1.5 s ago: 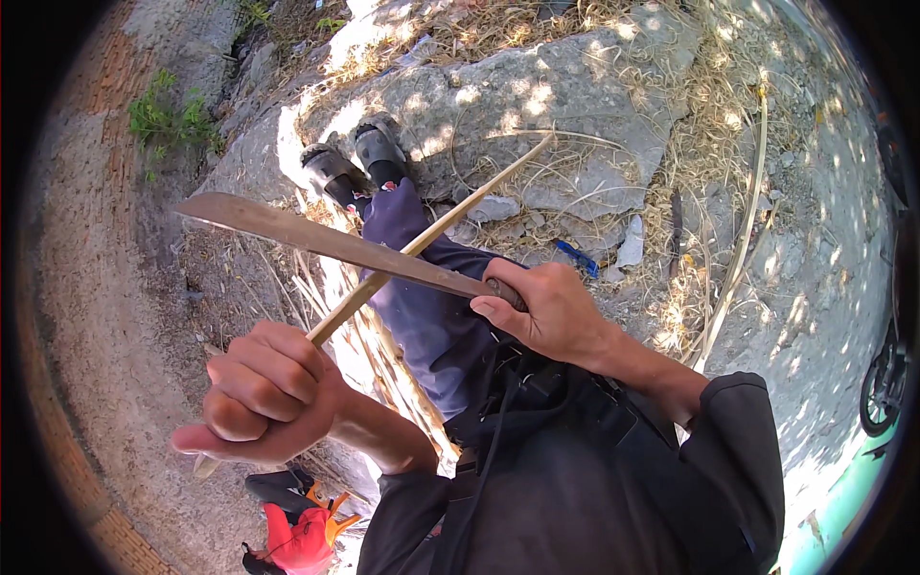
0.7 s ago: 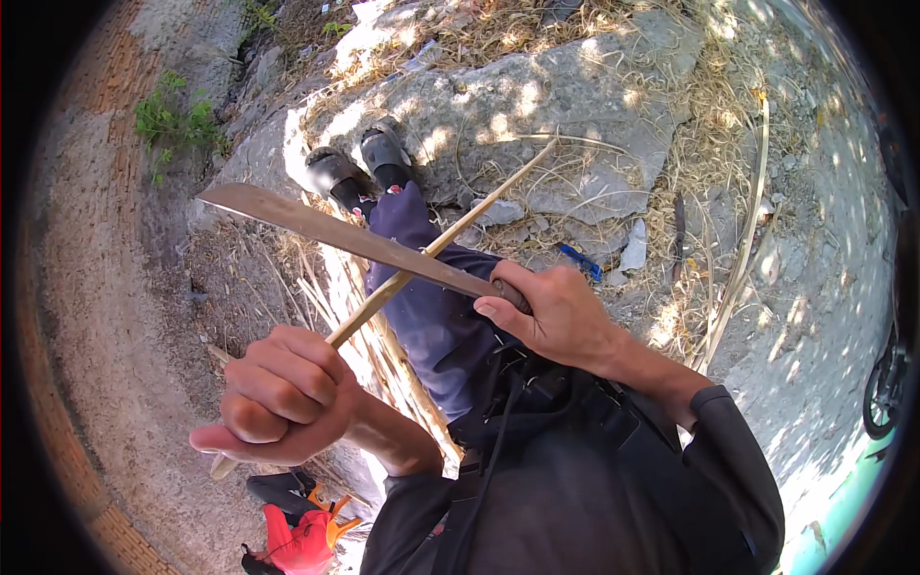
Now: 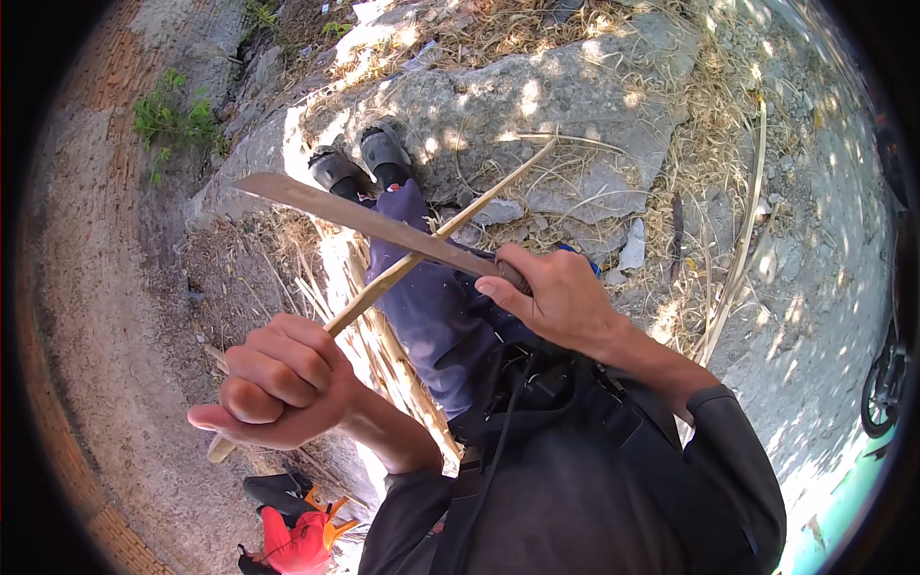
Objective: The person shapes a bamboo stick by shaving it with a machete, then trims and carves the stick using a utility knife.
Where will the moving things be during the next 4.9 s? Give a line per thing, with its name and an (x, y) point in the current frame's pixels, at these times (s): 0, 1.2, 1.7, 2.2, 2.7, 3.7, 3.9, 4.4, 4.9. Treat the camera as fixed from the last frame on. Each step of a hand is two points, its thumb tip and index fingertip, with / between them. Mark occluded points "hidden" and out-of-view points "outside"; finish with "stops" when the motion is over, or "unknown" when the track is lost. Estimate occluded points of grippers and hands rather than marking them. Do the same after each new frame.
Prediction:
long flat bamboo strip: (437, 237) (427, 236) (369, 243) (452, 216) (418, 239) (383, 417) (387, 415) (416, 307) (416, 236)
machete with wooden handle: (395, 233) (574, 160) (600, 181) (611, 207) stops
blue utility knife: (579, 257) (579, 257) (579, 257) (579, 257) (607, 257) (446, 363) (415, 345) (418, 249) (415, 245)
left hand: (182, 421)/(268, 409) (175, 382)/(248, 387) (173, 443)/(205, 442) (262, 414)/(282, 421) (261, 414)/(284, 418) (302, 541)/(335, 487) (282, 530)/(324, 489) (319, 397)/(341, 387) (450, 354)/(457, 353)
right hand: (480, 292)/(512, 282) (589, 200)/(599, 213) (621, 237)/(626, 221) (584, 266)/(588, 251) (624, 248)/(625, 255) (475, 326)/(476, 304) (447, 341)/(450, 308) (461, 262)/(457, 231) (451, 217)/(440, 204)

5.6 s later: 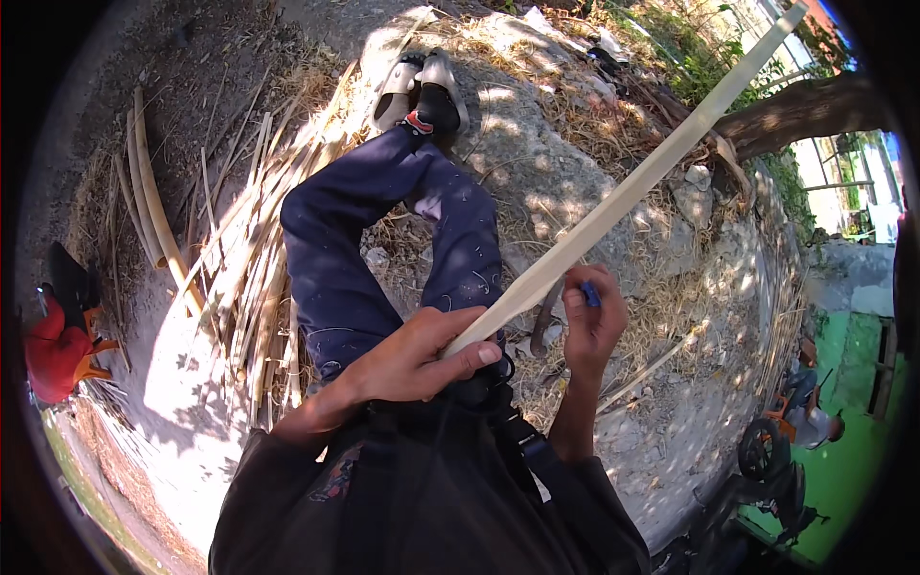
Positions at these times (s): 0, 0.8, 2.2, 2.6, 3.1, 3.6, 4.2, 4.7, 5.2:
long flat bamboo strip: (627, 196) (624, 201) (588, 178) (609, 189) (602, 190) (601, 191) (605, 199) (597, 201) (585, 192)
blue utility knife: (589, 295) (577, 313) (574, 297) (597, 317) (574, 318) (670, 270) (584, 333) (663, 238) (568, 331)
left hand: (499, 353)/(499, 343) (482, 353)/(472, 383) (479, 352)/(472, 376) (487, 368)/(484, 377) (485, 359)/(485, 370) (469, 371)/(465, 398) (479, 369)/(464, 402) (462, 372)/(453, 405) (461, 366)/(452, 401)
right hand: (570, 287)/(572, 265) (548, 323)/(562, 293) (565, 285)/(577, 262) (574, 320)/(586, 289) (542, 325)/(560, 296) (663, 283)/(636, 274) (551, 344)/(556, 307) (612, 247)/(624, 241) (531, 340)/(548, 313)

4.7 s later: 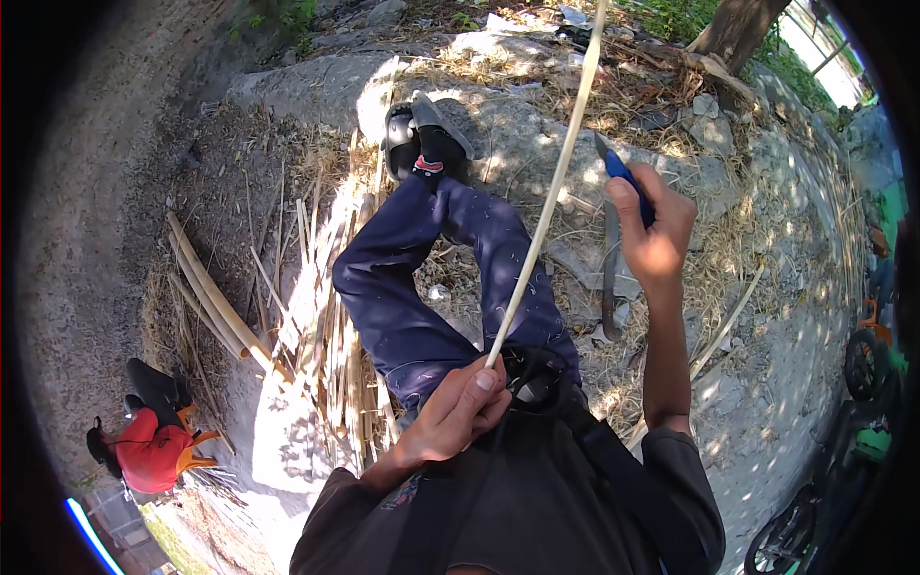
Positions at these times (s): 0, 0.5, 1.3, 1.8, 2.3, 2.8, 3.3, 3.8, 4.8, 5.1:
long flat bamboo strip: (561, 172) (544, 170) (534, 162) (536, 168) (563, 156) (539, 146) (536, 142) (523, 147) (540, 152) (483, 153)
blue utility knife: (624, 178) (548, 296) (555, 278) (554, 299) (564, 294) (598, 178) (551, 283) (532, 279) (641, 133) (561, 259)
left hand: (487, 362)/(492, 395) (483, 356)/(490, 391) (477, 352)/(484, 384) (500, 363)/(495, 359) (513, 369)/(505, 346) (501, 363)/(495, 380) (458, 338)/(475, 382) (470, 343)/(481, 380) (471, 361)/(477, 390) (478, 344)/(481, 357)
right hand: (588, 208)/(606, 198) (535, 317)/(550, 289) (543, 297)/(561, 261) (536, 326)/(552, 286) (538, 323)/(558, 277) (561, 201)/(582, 183) (532, 304)/(545, 268) (525, 294)/(536, 260) (633, 137)/(622, 137) (561, 268)/(548, 259)

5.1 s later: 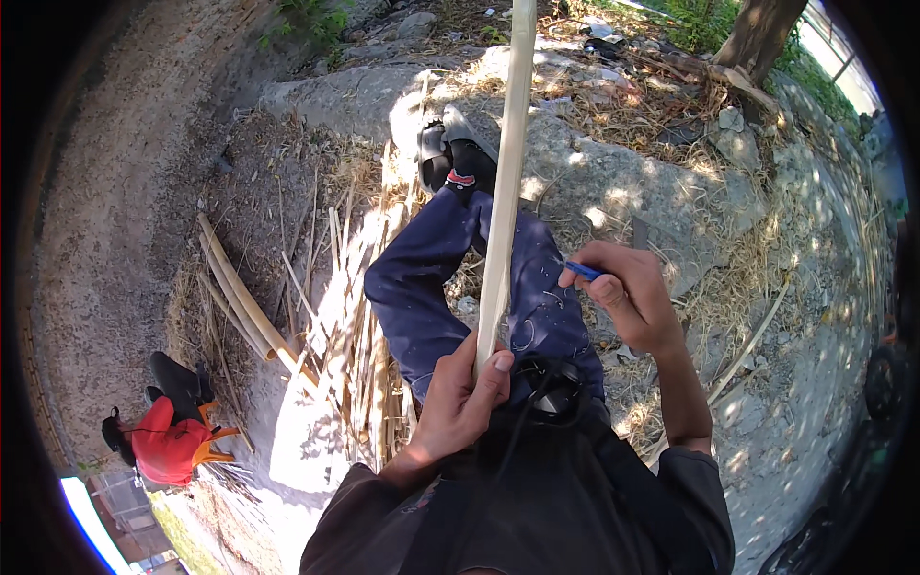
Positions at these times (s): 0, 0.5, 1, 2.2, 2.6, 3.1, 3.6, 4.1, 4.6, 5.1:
long flat bamboo strip: (510, 170) (594, 171) (577, 152) (584, 158) (627, 159) (605, 158) (594, 155) (578, 144) (571, 151) (611, 153)
blue utility knife: (584, 272) (587, 303) (605, 284) (594, 265) (687, 85) (634, 185) (653, 180) (609, 232) (564, 293) (553, 297)
left hand: (503, 352)/(505, 365) (541, 383)/(532, 352) (521, 370)/(534, 391) (528, 372)/(534, 398) (533, 390)/(528, 416) (485, 320)/(482, 360) (485, 291)/(525, 315) (494, 290)/(527, 299) (497, 298)/(523, 297) (526, 315)/(514, 307)
right hand: (583, 280)/(571, 272) (560, 327)/(569, 285) (580, 299)/(592, 262) (576, 276)/(587, 251) (684, 84)/(682, 92) (610, 166)/(588, 163) (601, 159)/(590, 155) (604, 249)/(587, 225) (546, 310)/(560, 280) (538, 309)/(551, 281)

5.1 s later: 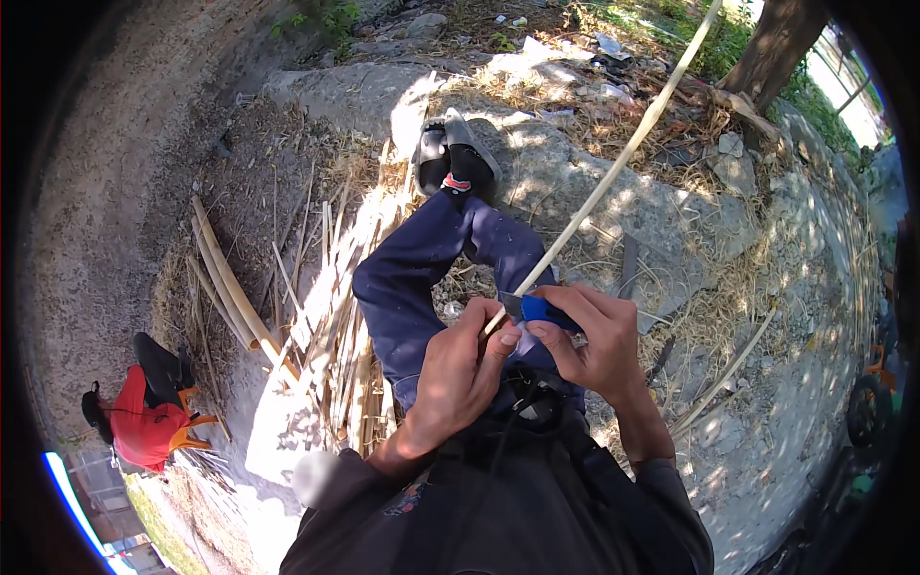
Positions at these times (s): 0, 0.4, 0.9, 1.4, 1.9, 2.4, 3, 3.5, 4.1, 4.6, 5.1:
long flat bamboo strip: (612, 172) (596, 162) (588, 165) (585, 160) (582, 174) (584, 175) (587, 176) (594, 176) (575, 163) (532, 166) (533, 173)
blue utility knife: (543, 310) (542, 297) (549, 305) (539, 295) (647, 239) (538, 311) (557, 295) (567, 287) (614, 167) (683, 166) (560, 277)
left hand: (516, 326)/(504, 317) (505, 311)/(498, 304) (504, 316)/(495, 316) (503, 309)/(494, 308) (494, 323)/(487, 324) (493, 324)/(496, 326) (496, 327)/(494, 329) (494, 331)/(493, 332) (484, 325)/(482, 332) (451, 316)/(468, 326) (477, 298)/(483, 301)
right hand: (528, 321)/(543, 295) (527, 308)/(543, 282) (531, 319)/(549, 292) (526, 307)/(541, 284) (607, 236)/(623, 223) (523, 320)/(538, 300) (546, 300)/(563, 277) (555, 289)/(572, 268) (604, 167)/(618, 157) (690, 139)/(665, 142) (549, 281)/(553, 261)

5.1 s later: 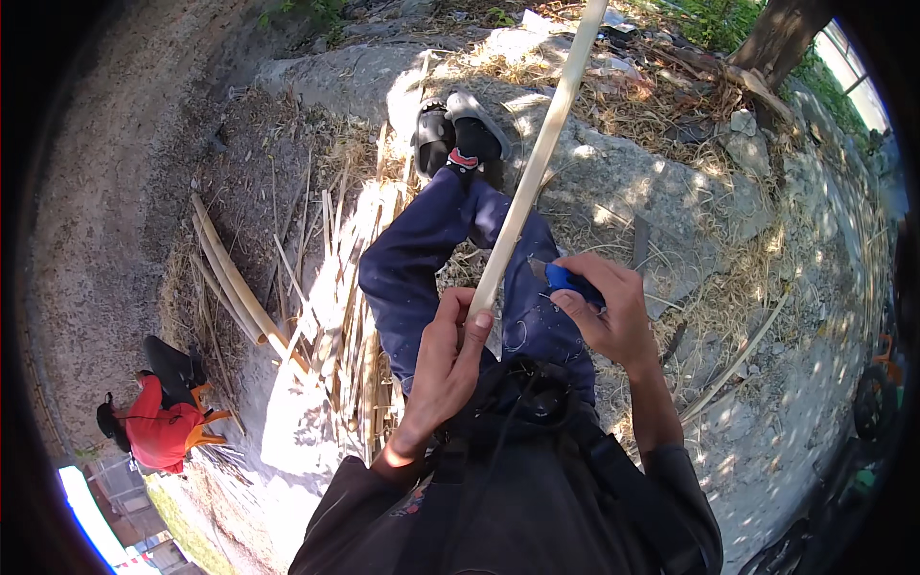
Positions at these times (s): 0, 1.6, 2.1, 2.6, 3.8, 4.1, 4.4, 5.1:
long flat bamboo strip: (538, 164) (596, 199) (567, 192) (580, 199) (573, 194) (605, 199) (592, 181) (596, 167)
blue utility knife: (569, 282) (580, 332) (548, 342) (575, 357) (574, 327) (735, 214) (575, 336) (596, 281)
left hand: (479, 305)/(486, 306) (515, 362)/(524, 363) (502, 360)/(516, 369) (502, 381)/(519, 395) (502, 394)/(500, 390) (500, 399)/(493, 384) (506, 381)/(491, 365) (517, 386)/(505, 369)
right hand: (557, 288)/(562, 263) (546, 368)/(561, 325) (538, 361)/(548, 320) (558, 373)/(572, 324) (558, 341)/(576, 297) (708, 228)/(716, 197) (555, 365)/(575, 315) (571, 297)/(593, 254)

